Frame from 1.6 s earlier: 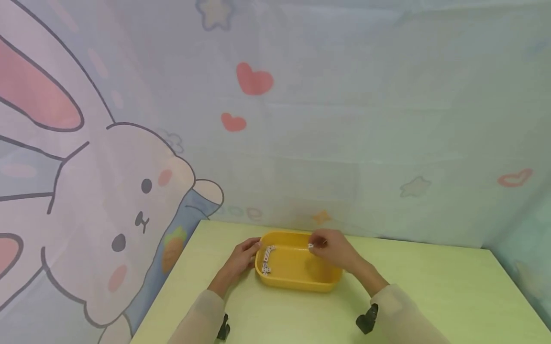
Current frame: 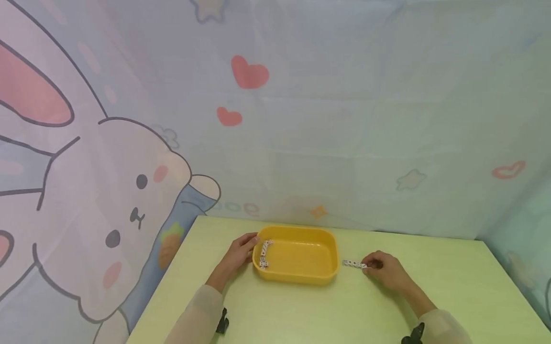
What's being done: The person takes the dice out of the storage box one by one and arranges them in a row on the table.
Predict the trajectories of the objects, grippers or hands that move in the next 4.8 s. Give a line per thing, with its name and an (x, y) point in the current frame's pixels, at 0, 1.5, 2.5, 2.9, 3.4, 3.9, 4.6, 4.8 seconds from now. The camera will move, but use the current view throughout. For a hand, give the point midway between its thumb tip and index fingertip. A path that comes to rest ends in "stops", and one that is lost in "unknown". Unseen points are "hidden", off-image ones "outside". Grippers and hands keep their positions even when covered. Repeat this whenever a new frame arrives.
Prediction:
right hand: (355, 260) (353, 263) (353, 254) (340, 235) (282, 240) (266, 254) stops

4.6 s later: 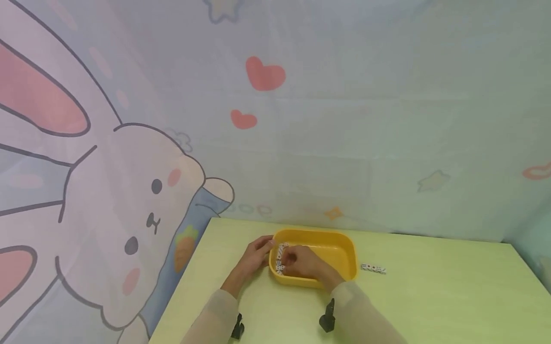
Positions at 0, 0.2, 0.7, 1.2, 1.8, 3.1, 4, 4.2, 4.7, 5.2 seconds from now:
small white die: (282, 268) (282, 268) (282, 268) (283, 267) (284, 264) (365, 249) (388, 274) stops
right hand: (280, 261) (281, 262) (280, 263) (281, 263) (282, 261) (357, 246) (379, 268) (377, 267) (375, 268) (347, 243)

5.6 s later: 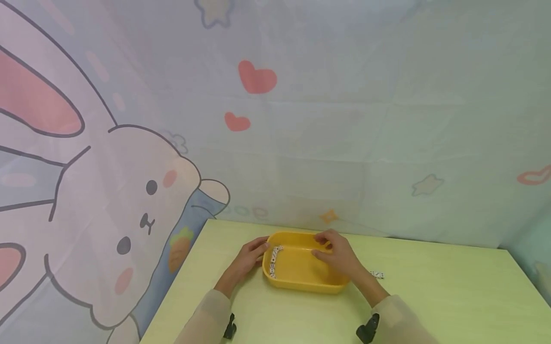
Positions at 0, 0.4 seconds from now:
right hand: (309, 241) (290, 239)

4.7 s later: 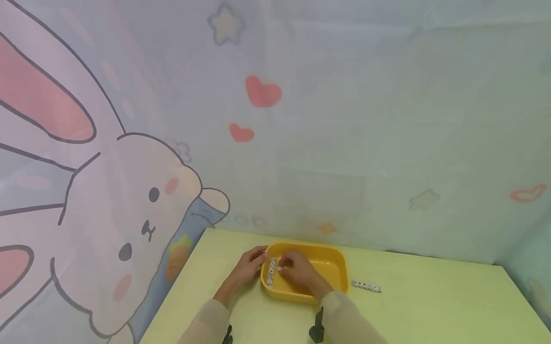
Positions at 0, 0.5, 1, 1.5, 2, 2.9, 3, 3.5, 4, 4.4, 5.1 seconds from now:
small white die: (280, 269) (280, 269) (281, 268) (280, 268) (280, 267) (335, 263) (346, 264) (383, 281) (385, 289) stops
right hand: (279, 264) (279, 264) (280, 262) (280, 264) (279, 263) (328, 258) (338, 259) (372, 274) (377, 283) (375, 282) (330, 260)

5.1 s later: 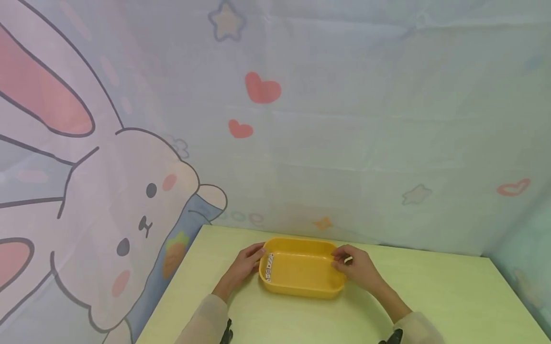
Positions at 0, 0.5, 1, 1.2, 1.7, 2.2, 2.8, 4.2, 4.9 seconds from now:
small white die: (267, 279) (267, 279) (267, 279) (267, 279) (267, 279) (268, 282) (277, 279) (380, 275) (384, 290)
right hand: (327, 254) (287, 260) (271, 272) (271, 273) (272, 274) (269, 277) (275, 273) (370, 269) (376, 284)

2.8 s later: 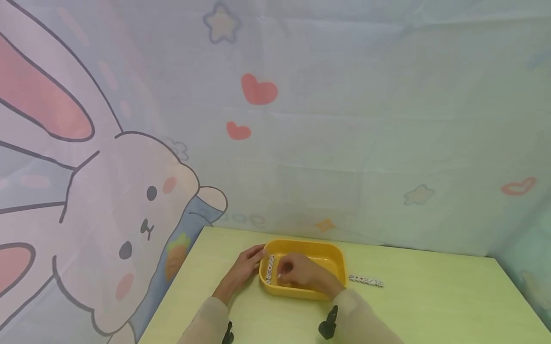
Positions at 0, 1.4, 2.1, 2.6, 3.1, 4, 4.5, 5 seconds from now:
small white die: (280, 276) (380, 268) (385, 283) stops
right hand: (278, 270) (370, 263) (377, 277) (373, 271) (337, 251) (275, 261) (269, 272) (269, 275)

